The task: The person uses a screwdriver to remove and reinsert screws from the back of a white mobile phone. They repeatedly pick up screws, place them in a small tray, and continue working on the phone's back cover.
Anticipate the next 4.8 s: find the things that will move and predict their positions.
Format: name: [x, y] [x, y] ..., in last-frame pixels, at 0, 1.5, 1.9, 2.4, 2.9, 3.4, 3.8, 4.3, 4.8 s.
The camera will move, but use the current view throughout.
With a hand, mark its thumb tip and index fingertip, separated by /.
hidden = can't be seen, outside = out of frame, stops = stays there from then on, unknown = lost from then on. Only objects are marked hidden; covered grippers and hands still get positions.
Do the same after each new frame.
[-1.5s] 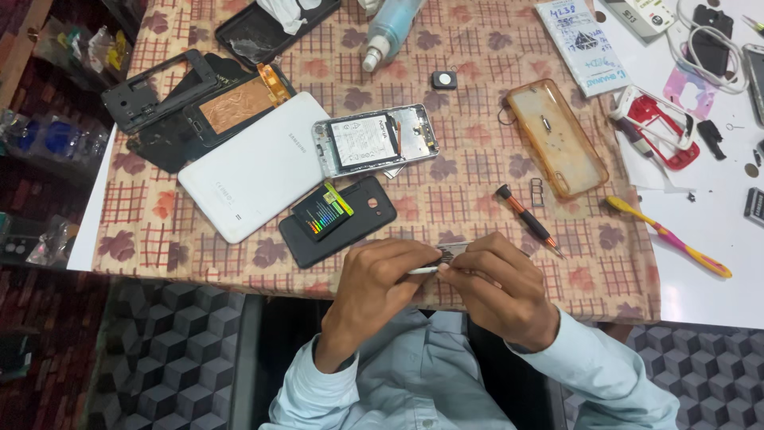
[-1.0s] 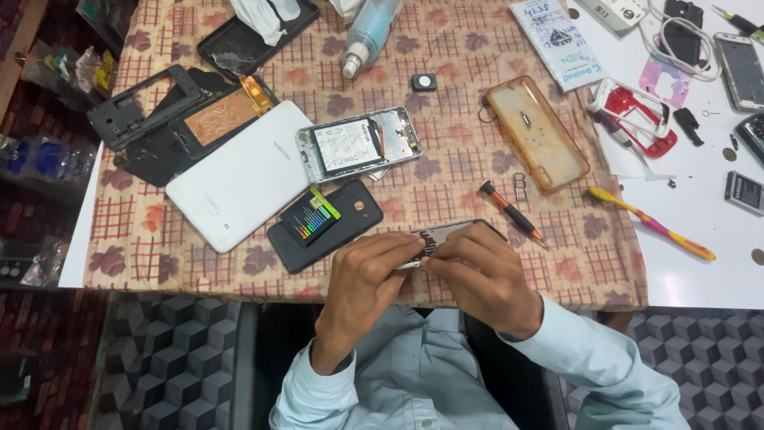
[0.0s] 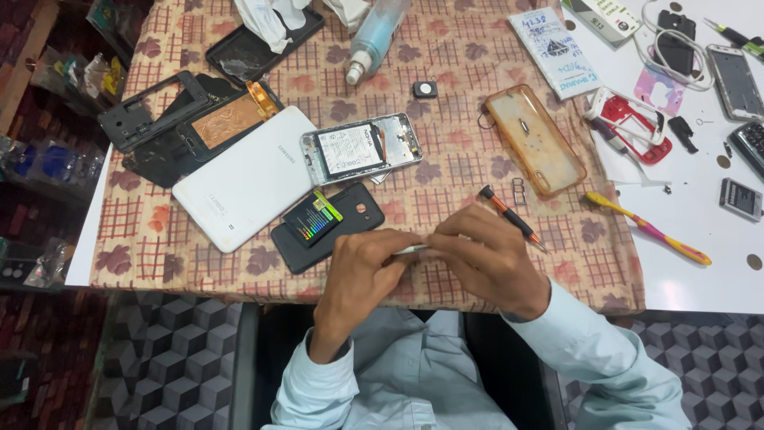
white phone with open back: [425, 248] [414, 245] [448, 242] [433, 237] [443, 244] [443, 247] [444, 248] [452, 234] [451, 240]
left hand: [406, 256]/[417, 236] [404, 252]/[416, 234] [403, 256]/[416, 238] [415, 240]/[409, 209] [426, 290]/[415, 219] [424, 287]/[413, 225] [426, 287]/[415, 230] [418, 249]/[419, 232] [427, 271]/[419, 235]
right hand: [435, 250]/[432, 237] [437, 250]/[424, 243] [541, 149]/[529, 136] [547, 143]/[547, 127] [549, 152]/[545, 142] [519, 224]/[522, 206] [514, 222]/[509, 195] [507, 219]/[505, 193] [507, 223]/[504, 195]

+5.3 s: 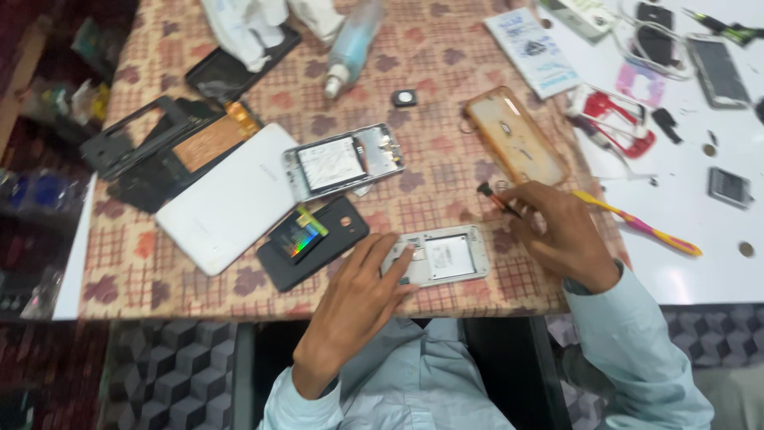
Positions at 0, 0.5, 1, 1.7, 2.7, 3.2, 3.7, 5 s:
orange and black screwdriver: [507, 208] [574, 124] [555, 103] [550, 104] [471, 205] [481, 215] [489, 228] [481, 236]
left hand: [411, 290]/[407, 250] [407, 284]/[404, 247] [407, 291]/[402, 247] [408, 291]/[402, 246] [426, 265]/[430, 254] [421, 265]/[421, 257] [422, 265]/[423, 253] [425, 262]/[424, 251]
right hand: [512, 220]/[503, 194] [566, 140]/[601, 84] [548, 110]/[587, 71] [546, 107]/[590, 66] [473, 209]/[513, 161] [478, 220]/[528, 176] [483, 233]/[537, 202] [475, 247]/[528, 217]

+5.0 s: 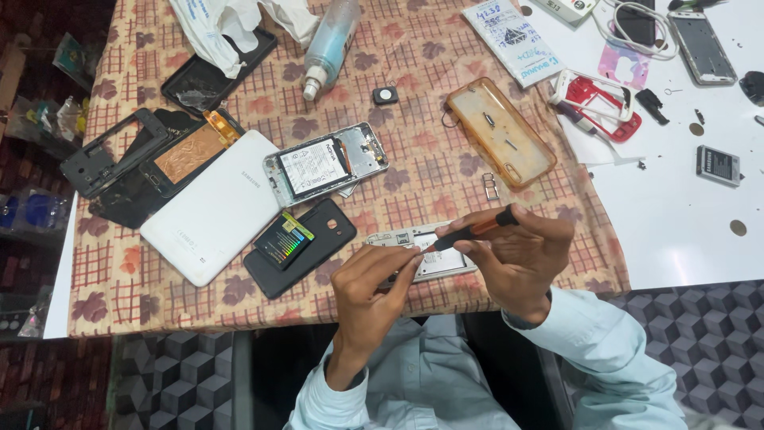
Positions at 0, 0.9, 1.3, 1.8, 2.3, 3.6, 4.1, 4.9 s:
orange and black screwdriver: [470, 231] [500, 200] [499, 200] [485, 202] stops
left hand: [416, 259]/[415, 248] [408, 293]/[392, 244] [408, 292]/[392, 248] stops
right hand: [465, 242]/[516, 210] [498, 211]/[535, 182] [497, 211]/[530, 183] [478, 218]/[500, 181] [465, 219]/[502, 172] [456, 225]/[497, 182] [471, 221]/[506, 188] [458, 229]/[500, 183]

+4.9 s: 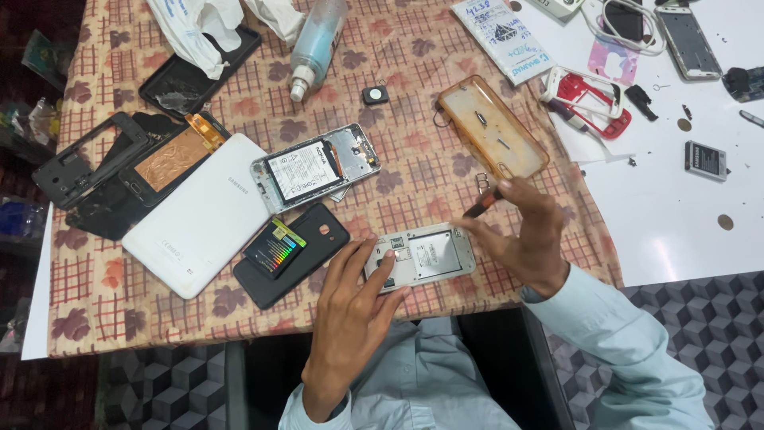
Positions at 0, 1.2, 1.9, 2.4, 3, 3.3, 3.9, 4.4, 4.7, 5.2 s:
orange and black screwdriver: [481, 207] [481, 209] [575, 161] [534, 100] [531, 99] [537, 167] [488, 238] [488, 248] [489, 253] [489, 257]
left hand: [402, 292]/[389, 255] [404, 291]/[391, 253] [402, 294]/[389, 256] [402, 292]/[389, 254] [404, 293]/[389, 254] [413, 296]/[400, 256] [428, 291]/[427, 273] [420, 287]/[421, 277] stops
right hand: [454, 232]/[497, 186] [468, 226]/[501, 193] [549, 163]/[623, 145] [520, 104]/[568, 72] [519, 101]/[568, 69] [524, 174]/[588, 142] [474, 247]/[539, 197] [472, 259]/[541, 212] [470, 264]/[543, 220] [468, 269]/[541, 230]

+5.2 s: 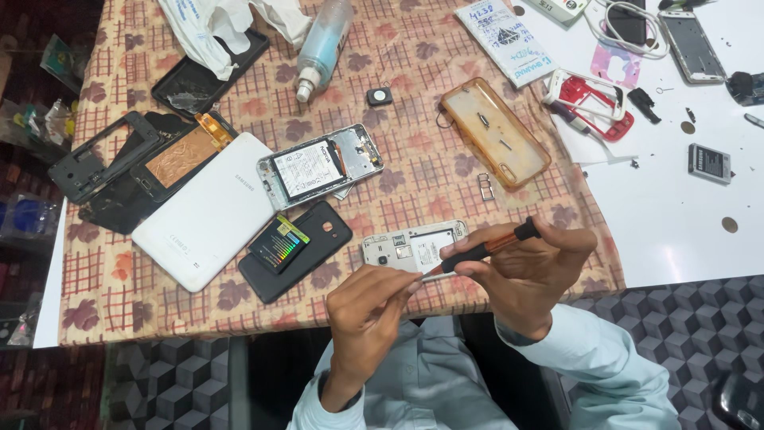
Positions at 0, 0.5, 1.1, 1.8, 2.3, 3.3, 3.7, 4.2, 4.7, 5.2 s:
orange and black screwdriver: [481, 251] [501, 246] [525, 251] [508, 258] [506, 259] [517, 277] [512, 291] [508, 291] [506, 290] [501, 294]
left hand: [414, 282]/[415, 272] [420, 295]/[410, 263] [404, 290]/[379, 239] [402, 288]/[381, 242] [403, 287]/[381, 242] [442, 292]/[441, 285] [438, 300]/[434, 290] [434, 299]/[433, 287] stops
right hand: [461, 263]/[530, 224] [485, 251]/[558, 219] [510, 256]/[569, 235] [494, 265]/[543, 251] [495, 265]/[537, 253] [505, 277]/[580, 266] [498, 292]/[571, 283] [493, 293]/[565, 281] [490, 292]/[561, 283] [483, 297]/[555, 291]

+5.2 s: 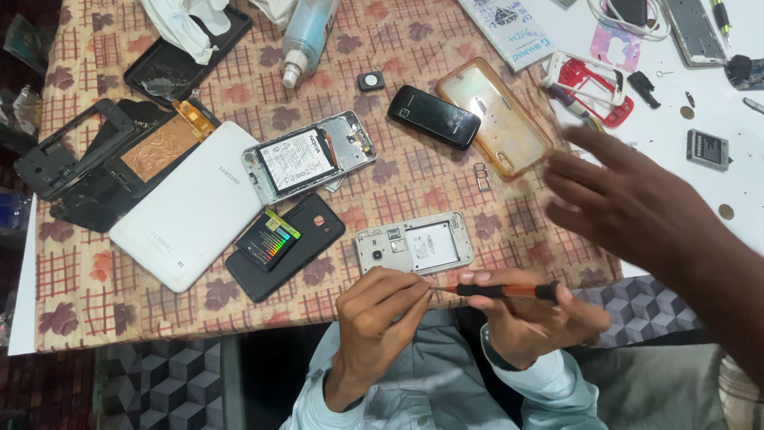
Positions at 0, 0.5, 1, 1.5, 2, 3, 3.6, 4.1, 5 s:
orange and black screwdriver: [497, 291] [494, 294] [526, 262] [531, 262] [523, 265] [506, 270] [534, 265] [529, 261] [533, 278]
left hand: [426, 295]/[427, 282] [430, 294]/[430, 281] [410, 304]/[389, 244] [406, 296]/[386, 241] [406, 294]/[386, 242] [401, 293]/[383, 242] [401, 295]/[385, 243] [458, 292]/[456, 274] [449, 287]/[448, 276]
right hand: [478, 293]/[553, 289] [476, 292]/[548, 293] [513, 264]/[579, 262] [516, 264]/[580, 266] [510, 267]/[569, 269] [495, 266]/[538, 263] [515, 264]/[586, 256] [524, 263]/[593, 239] [515, 276]/[595, 268]

